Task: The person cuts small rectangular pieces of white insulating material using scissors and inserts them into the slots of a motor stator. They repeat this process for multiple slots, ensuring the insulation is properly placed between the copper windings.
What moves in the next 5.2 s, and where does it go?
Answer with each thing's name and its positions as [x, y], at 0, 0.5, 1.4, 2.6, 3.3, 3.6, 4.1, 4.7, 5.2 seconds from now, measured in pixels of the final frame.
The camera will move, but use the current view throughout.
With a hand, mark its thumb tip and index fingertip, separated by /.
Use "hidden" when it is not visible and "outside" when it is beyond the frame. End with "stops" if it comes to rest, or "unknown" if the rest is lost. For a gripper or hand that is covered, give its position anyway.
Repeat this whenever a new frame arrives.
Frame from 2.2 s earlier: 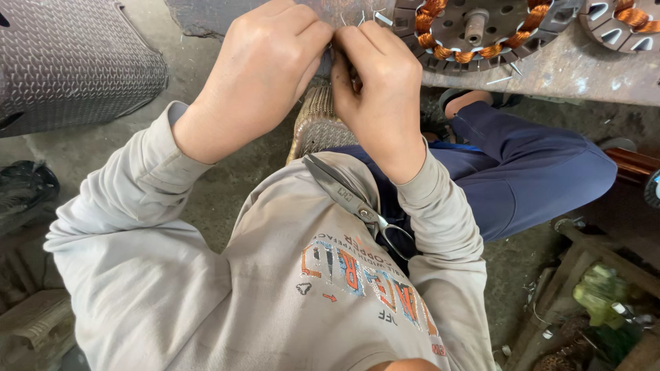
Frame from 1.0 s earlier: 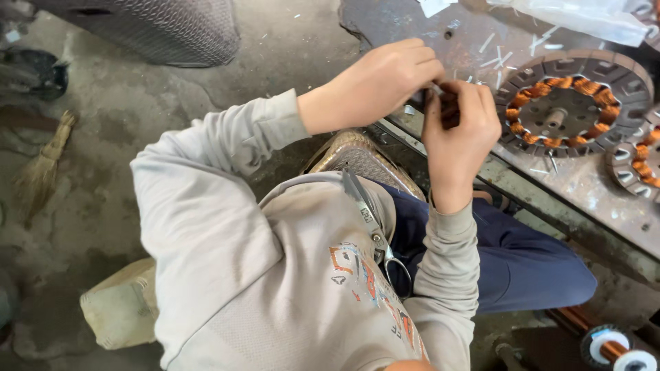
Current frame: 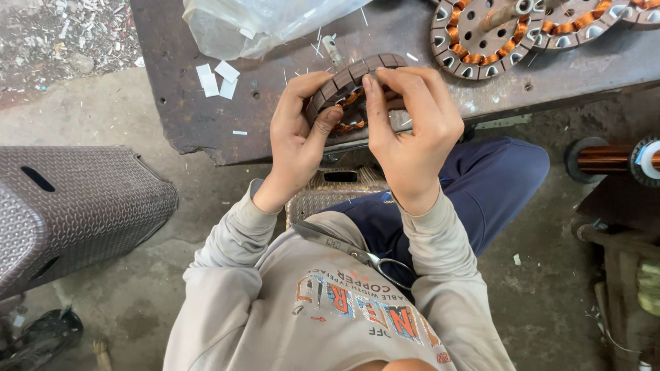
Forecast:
copper-wound motor stator: [356, 95] [357, 98] [354, 92] [355, 130] [357, 126] [351, 71] [351, 64] [342, 82] [332, 92]
small white insulation piece: [374, 84] [367, 87] [355, 72] [361, 127] [365, 126] [352, 44] [345, 29] hidden hidden
left hand: [340, 111]/[328, 81] [352, 124]/[328, 71] [346, 79]/[339, 55] [366, 147]/[348, 118] [363, 144]/[354, 121] [342, 62]/[329, 38] [338, 55]/[322, 27] [329, 67]/[314, 68] [306, 80]/[293, 72]
right hand: [371, 79]/[381, 73] [361, 99]/[376, 57] [366, 75]/[371, 54] [366, 142]/[381, 122] [364, 143]/[380, 116] [367, 73]/[389, 36] [416, 143]/[424, 130] [382, 293]/[385, 275] [387, 285]/[387, 276]

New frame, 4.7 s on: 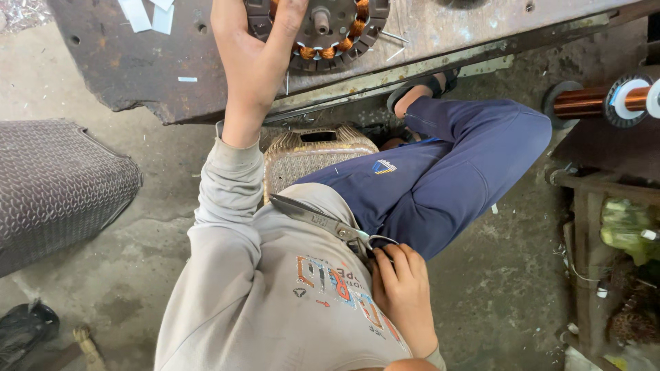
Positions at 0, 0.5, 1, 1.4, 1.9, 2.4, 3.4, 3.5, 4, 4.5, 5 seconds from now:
copper-wound motor stator: [318, 18] [302, 36] [326, 16] stops
large metal scissors: [340, 231] [342, 222] [339, 162] [310, 146] [311, 138] [309, 137] [309, 140] [308, 141] [307, 136] [303, 142] [304, 151]
small white insulation piece: [137, 15] [137, 15] [172, 36] [198, 51] [228, 70] [243, 82] [182, 52] [181, 53] [243, 53] [257, 66] [262, 79]
left hand: outside [270, 14]/[251, 4] unknown
right hand: [375, 265]/[378, 246] [380, 257]/[380, 247] [371, 198]/[369, 182] [316, 199]/[321, 187] [306, 188]/[314, 166] [301, 185]/[310, 164] [301, 188]/[309, 169] [301, 187]/[309, 168] [302, 185]/[308, 168] [296, 185]/[306, 180] [292, 180]/[315, 178]

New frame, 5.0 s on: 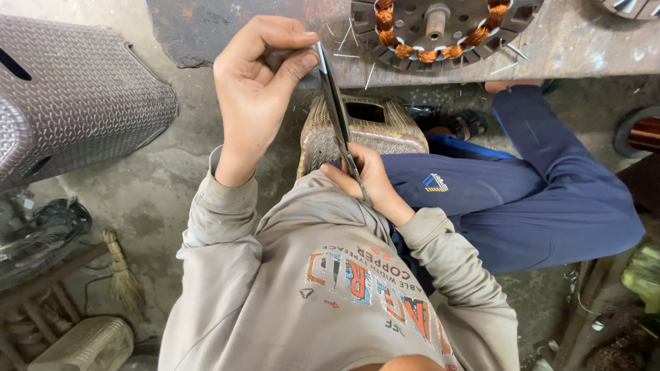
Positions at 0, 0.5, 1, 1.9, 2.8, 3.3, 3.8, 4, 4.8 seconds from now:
large metal scissors: [341, 134] [342, 135] [335, 131] [319, 134] [313, 137] [313, 139] [314, 140] [313, 141] [313, 135]
small white insulation piece: [319, 57] [325, 63] [307, 71] hidden [285, 67] [279, 72] [279, 78] [280, 77] [256, 70]
left hand: [312, 58]/[307, 42] [315, 64]/[309, 53] [306, 68]/[294, 45] [258, 45]/[248, 27] [283, 67]/[272, 45] [275, 71]/[265, 56] [275, 74]/[267, 60] [275, 73]/[268, 60] [272, 72]/[252, 57]
right hand: [323, 169]/[347, 172] [316, 161]/[339, 165] [309, 160]/[329, 154] [299, 178]/[310, 169] [290, 180]/[311, 174] [293, 178]/[317, 177] [293, 179]/[317, 179] [295, 178]/[315, 179] [292, 174]/[308, 170]

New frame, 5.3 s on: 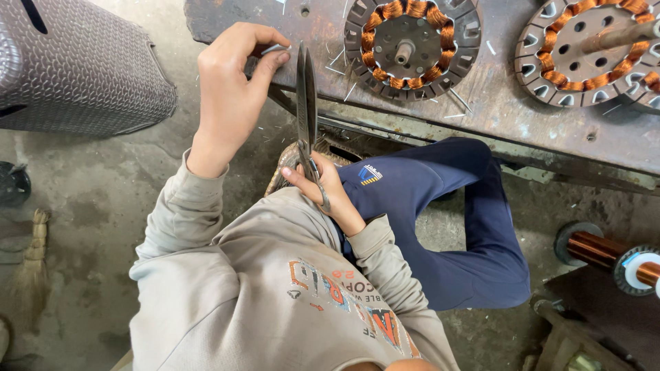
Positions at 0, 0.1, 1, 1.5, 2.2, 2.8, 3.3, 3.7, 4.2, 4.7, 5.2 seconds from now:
small white insulation piece: [275, 48] [281, 49] [297, 43] [297, 46] [302, 55] [301, 58] [301, 58] [299, 60] [301, 62] [305, 74] [305, 78]
left hand: [283, 52]/[278, 44] [284, 52]/[275, 46] [298, 47]/[294, 23] [298, 46]/[290, 28] [300, 54]/[296, 35] [297, 58]/[295, 41] [298, 59]/[294, 42] [296, 61]/[292, 46] [297, 63]/[293, 48] [301, 75]/[297, 62] [300, 79]/[298, 67]

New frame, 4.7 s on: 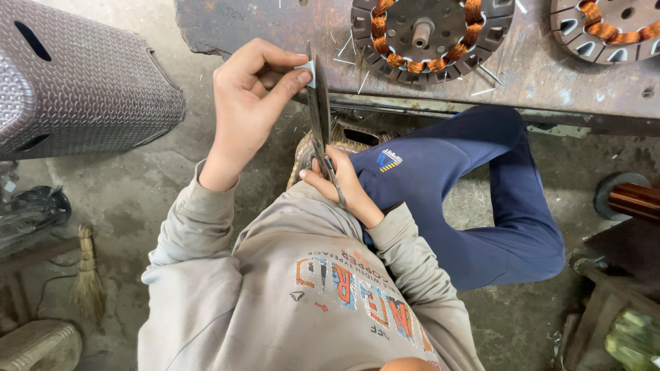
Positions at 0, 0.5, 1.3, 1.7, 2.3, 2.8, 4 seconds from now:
large metal scissors: [322, 134] [323, 135] [374, 236] [376, 231] stops
small white insulation piece: [307, 72] [308, 76] [316, 85] [402, 152] [411, 134] [401, 135] [323, 70]
left hand: [303, 73]/[298, 60] [303, 78]/[298, 66] [308, 92]/[301, 73] [385, 155]/[390, 144] [391, 144]/[397, 131] [394, 141]/[381, 138] [311, 76]/[313, 60]
right hand: [298, 172]/[311, 165] [302, 168]/[315, 168] [394, 265]/[407, 252] [406, 189]/[419, 173] [418, 149]/[425, 136] [411, 139]/[418, 131] [330, 78]/[332, 68]

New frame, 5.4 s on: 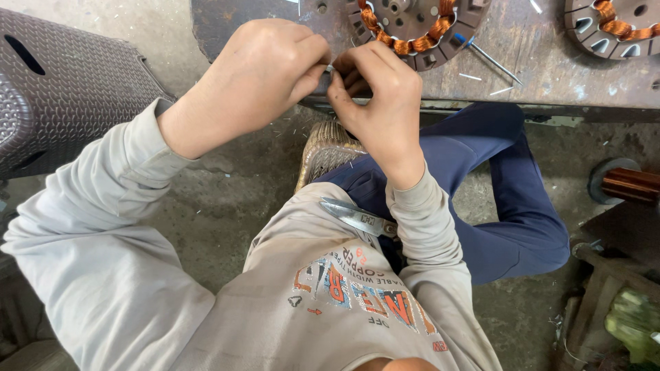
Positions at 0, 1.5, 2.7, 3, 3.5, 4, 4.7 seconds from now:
copper-wound motor stator: [412, 12] [412, 12] [508, 53] [528, 66] [520, 60] [500, 53] [505, 19]
small white insulation piece: [329, 69] [334, 66] [513, 71] [542, 85] [547, 76] [140, 6] hidden
left hand: [323, 76]/[309, 65] [311, 82]/[317, 70] [471, 81]/[503, 24] [482, 96]/[532, 41] [493, 95]/[533, 31] [501, 74]/[518, 15] [283, 43]/outside
right hand: [335, 76]/[341, 67] [334, 81]/[339, 57] [502, 72]/[533, 63] [535, 87]/[563, 83] [537, 84]/[632, 34] [523, 62]/[567, 40] [500, 48]/[571, 4]

